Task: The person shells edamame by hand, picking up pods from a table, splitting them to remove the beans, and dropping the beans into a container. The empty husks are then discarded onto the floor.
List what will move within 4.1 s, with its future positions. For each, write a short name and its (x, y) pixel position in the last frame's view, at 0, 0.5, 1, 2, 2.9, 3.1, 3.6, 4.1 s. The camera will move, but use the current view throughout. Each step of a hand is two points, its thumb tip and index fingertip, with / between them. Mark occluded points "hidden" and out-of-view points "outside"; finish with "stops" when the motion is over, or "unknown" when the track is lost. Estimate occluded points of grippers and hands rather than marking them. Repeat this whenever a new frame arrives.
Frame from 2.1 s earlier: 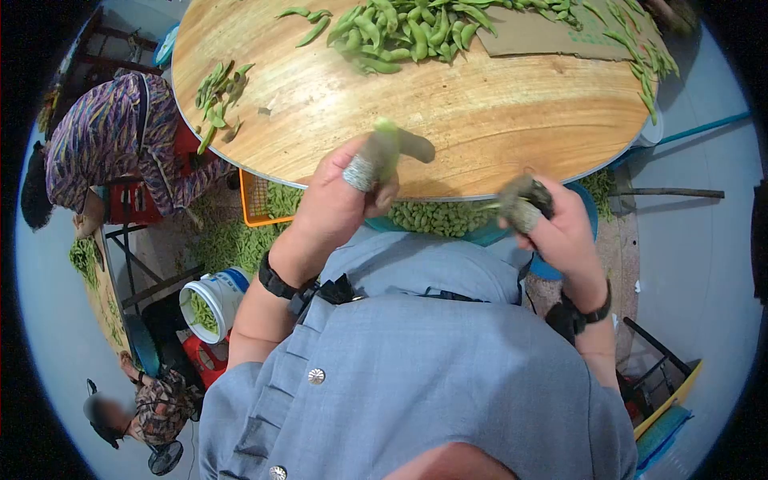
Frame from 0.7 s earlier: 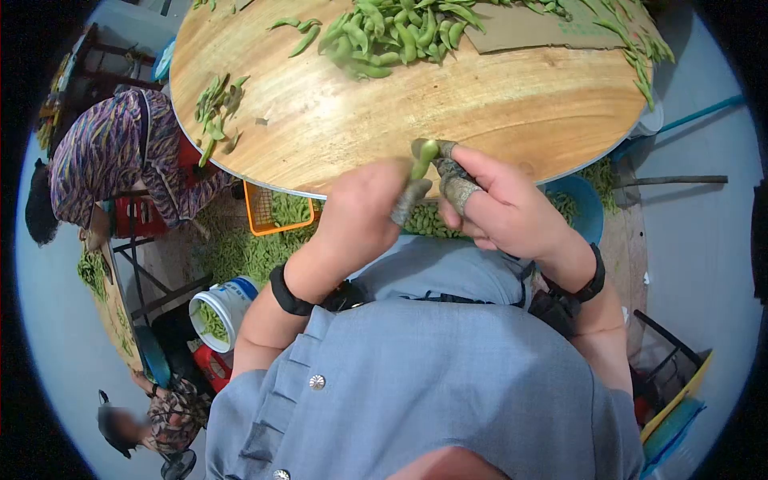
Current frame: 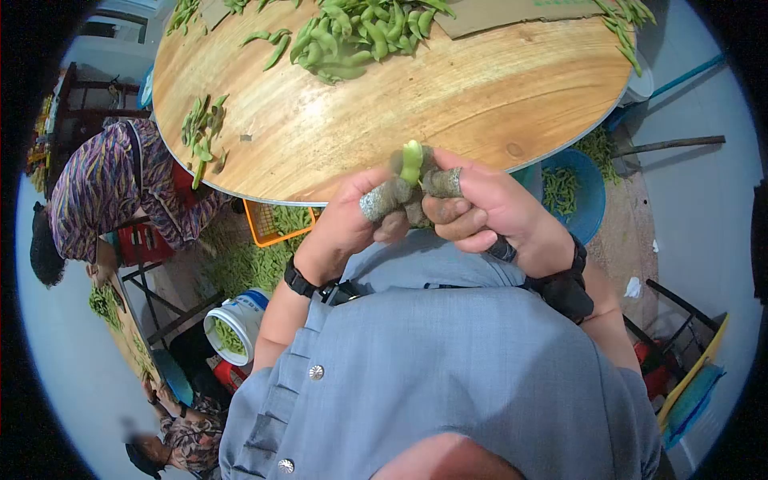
small black tape-wrapped knife: (494, 244) (441, 134) (453, 139) (439, 147) (423, 157) (482, 236) (441, 142) (444, 164)
green edamame pod: (412, 163) (415, 176) (421, 182) (375, 140) (398, 152) (398, 163) (422, 187) (403, 165)
left hand: (397, 178)/(418, 190) (408, 184)/(417, 187) (406, 198)/(422, 195) (379, 157)/(393, 136) (378, 177)/(385, 159) (379, 180)/(399, 177) (399, 179)/(412, 192) (389, 191)/(398, 179)
right hand: (431, 180)/(400, 166) (416, 147)/(422, 162) (433, 157)/(423, 162) (413, 157)/(401, 147) (427, 174)/(392, 149) (431, 185)/(392, 158) (418, 157)/(419, 168) (424, 171)/(427, 153)

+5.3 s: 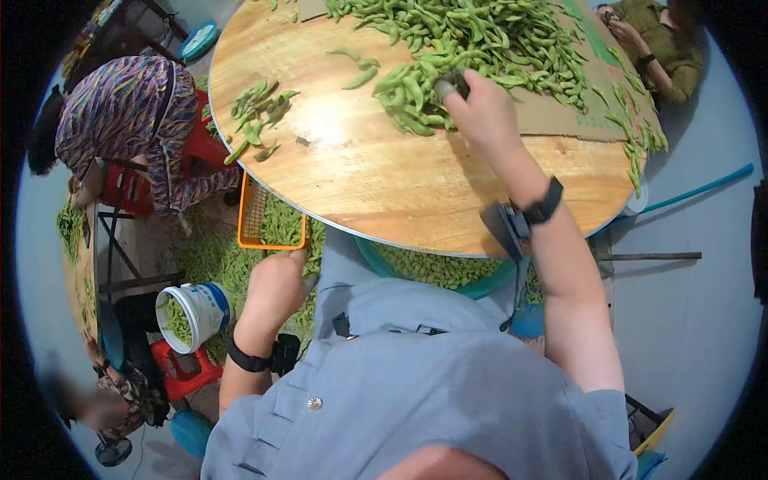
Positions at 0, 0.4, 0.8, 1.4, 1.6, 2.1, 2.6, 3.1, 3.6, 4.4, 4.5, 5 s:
small black tape-wrapped knife: (458, 84) (446, 177) (481, 209) (467, 213) (464, 216) (480, 215) (481, 225) (484, 213) (492, 232) (506, 210) (532, 178) (492, 240)
green edamame pod: hidden (411, 176) (442, 189) (443, 189) (442, 203) (451, 210) (454, 217) (460, 224) (450, 211) (450, 222) (444, 218) (445, 200)
shelled green bean: hidden hidden hidden hidden hidden hidden hidden hidden (459, 206) (512, 167) (512, 170) (457, 262)
left hand: (309, 275)/(299, 267) (383, 185)/(385, 171) (429, 213)/(440, 217) (434, 215)/(440, 211) (430, 222)/(434, 216) (435, 222)/(450, 235) (440, 236)/(446, 217) (441, 231)/(461, 244) (435, 229)/(450, 234) (440, 237)/(447, 241) (434, 232)/(442, 234) (434, 223)/(450, 217)
right hand: (444, 96)/(455, 92) (446, 184)/(439, 168) (478, 222)/(466, 203) (470, 237)/(444, 197) (467, 238)/(443, 199) (481, 230)/(456, 200) (480, 236)/(458, 206) (473, 224)/(457, 219) (475, 243)/(467, 229) (490, 209)/(489, 198) (513, 182)/(518, 175) (480, 242)/(483, 224)

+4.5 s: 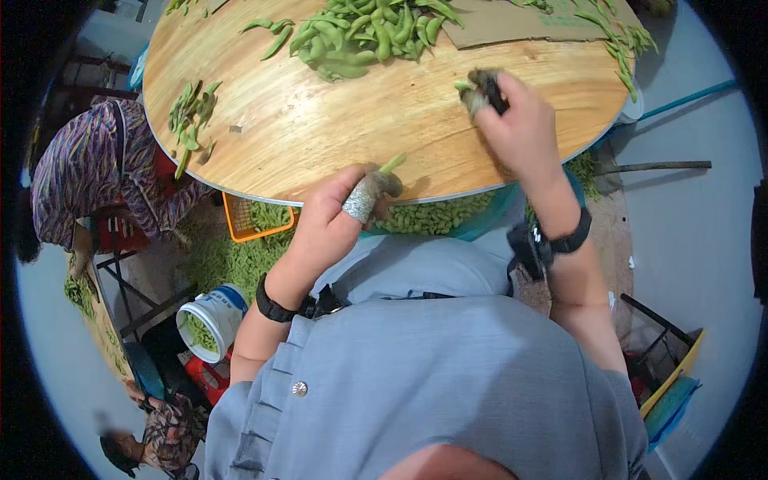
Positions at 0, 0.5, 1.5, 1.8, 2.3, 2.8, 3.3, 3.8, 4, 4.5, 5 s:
small black tape-wrapped knife: (492, 91) (456, 178) (432, 167) (427, 163) (481, 236) (429, 168) (455, 162) (451, 186) (435, 157) (432, 132) (433, 155)
green edamame pod: (391, 164) (383, 144) (388, 149) (392, 151) (394, 165) (398, 148) (397, 161) (387, 160) (411, 160) (390, 143) (396, 150)
shelled green bean: (462, 86) (413, 215) hidden hidden hidden hidden hidden hidden hidden hidden hidden
left hand: (381, 184)/(395, 184) (376, 175)/(396, 162) (379, 182)/(392, 164) (381, 190)/(390, 164) (381, 185)/(398, 179) (387, 172)/(384, 161) (380, 178)/(391, 185) (374, 181)/(383, 170) (393, 180)/(401, 155) (360, 154)/(385, 189) (370, 168)/(384, 168)
right hand: (468, 101)/(475, 92) (440, 184)/(440, 160) (430, 187)/(400, 153) (432, 186)/(399, 156) (428, 179)/(393, 164) (427, 188)/(402, 164) (435, 178)/(421, 154) (427, 202)/(431, 190) (416, 176)/(413, 182) (401, 147)/(393, 156) (405, 168)/(403, 163)

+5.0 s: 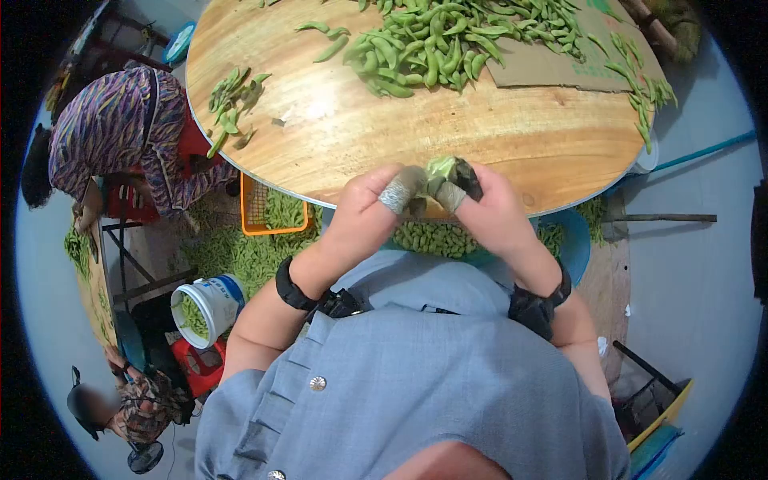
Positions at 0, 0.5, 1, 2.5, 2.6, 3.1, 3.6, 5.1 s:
small black tape-wrapped knife: (468, 180) (462, 204) (427, 81) (453, 188) (450, 190) (491, 261) (473, 195) (483, 220)
green edamame pod: (437, 170) (366, 219) (318, 255) hidden hidden hidden hidden hidden
green edamame pod: hidden hidden hidden (420, 174) (424, 179) (433, 189) (430, 185) hidden
left hand: (412, 182)/(423, 184) (424, 204)/(429, 223) (307, 265)/(288, 257) (415, 209)/(425, 200) (410, 209)/(415, 194) (418, 207)/(425, 192) (415, 202)/(431, 205) (299, 224)/(305, 206)
right hand: (443, 188)/(440, 183) (437, 225)/(439, 214) (407, 97)/(422, 90) (454, 208)/(426, 184) (451, 206)/(422, 180) (454, 204)/(429, 189) (456, 209)/(448, 184) (474, 233)/(474, 215)

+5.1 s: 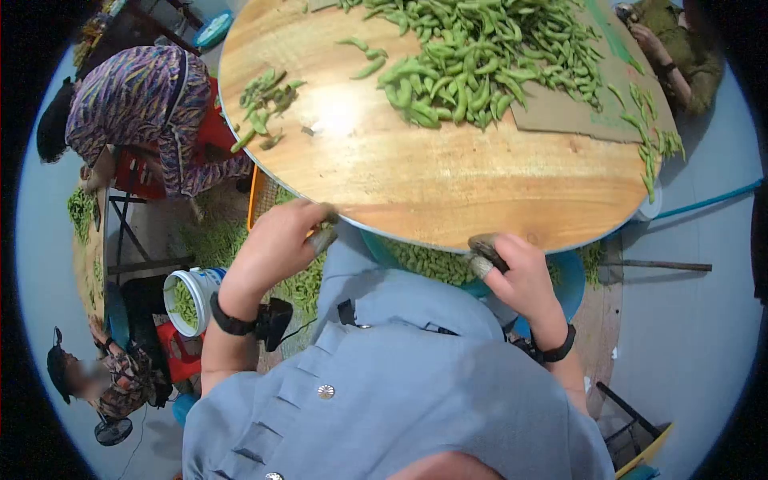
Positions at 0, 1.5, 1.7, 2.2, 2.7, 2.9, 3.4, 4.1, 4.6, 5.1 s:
small black tape-wrapped knife: (490, 253) (520, 201) (492, 220) (484, 217) (488, 272) (480, 222) (498, 226) (497, 224) (497, 230) (478, 244)
green edamame pod: hidden (491, 168) (465, 164) (461, 195) (456, 216) (458, 208) (465, 226) (471, 228) (461, 241) (456, 236)
left hand: (318, 233)/(326, 217) (493, 184)/(498, 176) (464, 183)/(476, 177) (446, 213)/(456, 200) (441, 218)/(442, 219) (434, 216)/(442, 210) (447, 240)/(454, 241) (452, 242)/(465, 221) (442, 237)/(452, 249) (409, 266)/(442, 244)
right hand: (480, 264)/(483, 247) (496, 210)/(498, 197) (483, 227)/(482, 207) (479, 235)/(464, 199) (471, 232)/(454, 205) (473, 235)/(457, 205) (476, 237)/(469, 221) (473, 231)/(470, 235) (477, 240)/(469, 233) (462, 256)/(474, 244)

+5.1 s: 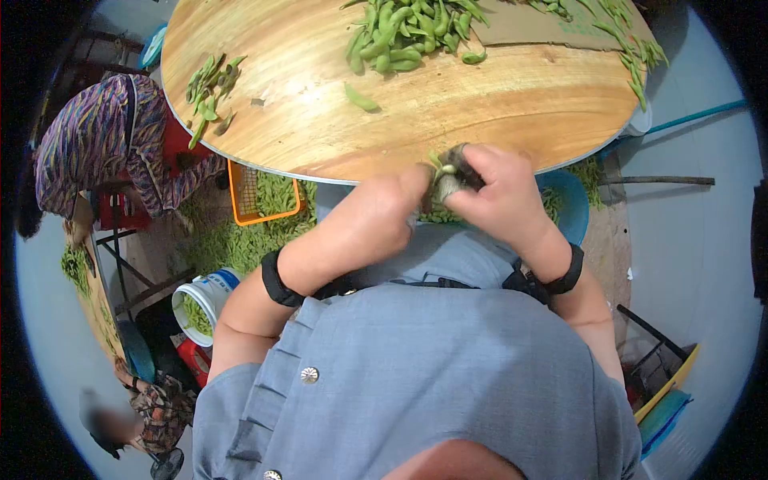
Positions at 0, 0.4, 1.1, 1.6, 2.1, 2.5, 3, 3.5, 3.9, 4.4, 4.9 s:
small black tape-wrapped knife: (466, 169) (404, 130) (445, 144) (439, 146) (436, 146) (453, 159) (457, 188) (475, 67) (467, 121) (454, 126) (447, 127)
green edamame pod: (438, 166) (326, 236) hidden hidden hidden hidden hidden hidden hidden hidden hidden
green edamame pod: (360, 98) (360, 98) (401, 124) (413, 140) (415, 146) (424, 153) (363, 185) hidden hidden hidden hidden
short green edamame pod: (473, 58) (473, 58) (473, 58) (473, 58) (473, 58) (473, 58) (473, 58) (450, 70) (416, 112) (416, 111) (421, 125)
left hand: (394, 210)/(425, 178) (295, 248)/(307, 230) (386, 142)/(401, 141) (389, 161)/(394, 151) (392, 166)/(396, 149) (402, 157)/(414, 161) (351, 206)/(358, 177) (373, 163)/(374, 132) (412, 127)/(420, 120) (410, 130)/(418, 131) (415, 146)/(415, 132)
right hand: (450, 187)/(461, 170) (401, 145)/(400, 123) (438, 162)/(419, 133) (439, 160)/(407, 125) (431, 157)/(410, 150) (448, 172)/(427, 156) (452, 192)/(446, 175) (454, 74)/(462, 82) (458, 131)/(441, 119) (454, 142)/(430, 117) (449, 145)/(417, 115)

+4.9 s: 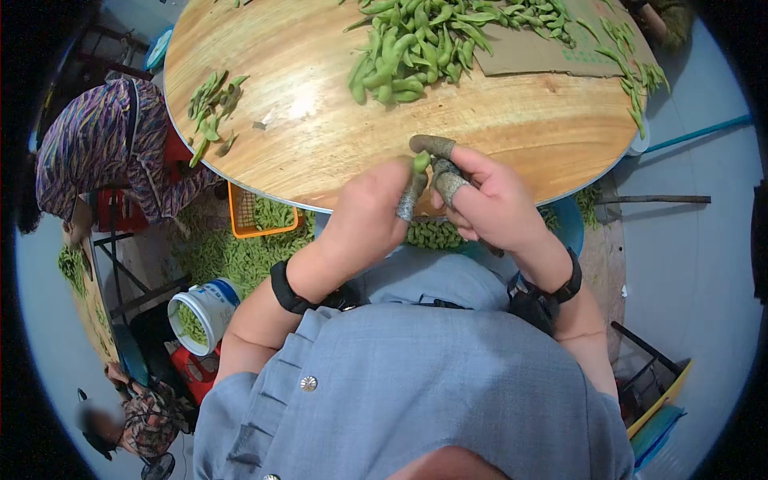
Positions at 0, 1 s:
left hand: (415, 186)/(415, 171) (403, 180)/(403, 154)

